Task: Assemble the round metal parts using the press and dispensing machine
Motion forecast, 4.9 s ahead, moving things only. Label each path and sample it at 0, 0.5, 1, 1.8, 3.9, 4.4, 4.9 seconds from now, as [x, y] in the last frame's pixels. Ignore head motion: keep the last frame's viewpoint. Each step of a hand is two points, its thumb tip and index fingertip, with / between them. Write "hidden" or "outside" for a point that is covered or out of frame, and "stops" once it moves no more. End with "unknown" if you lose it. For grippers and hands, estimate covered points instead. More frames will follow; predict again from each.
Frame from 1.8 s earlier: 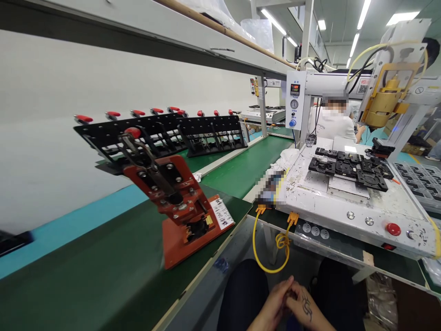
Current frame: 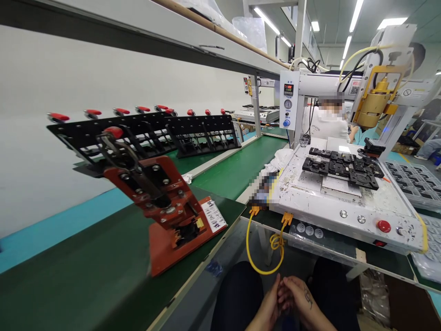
right hand: [285, 276]/[280, 288] [285, 275]/[279, 287] [291, 271]/[285, 283] [295, 267]/[292, 277] unknown

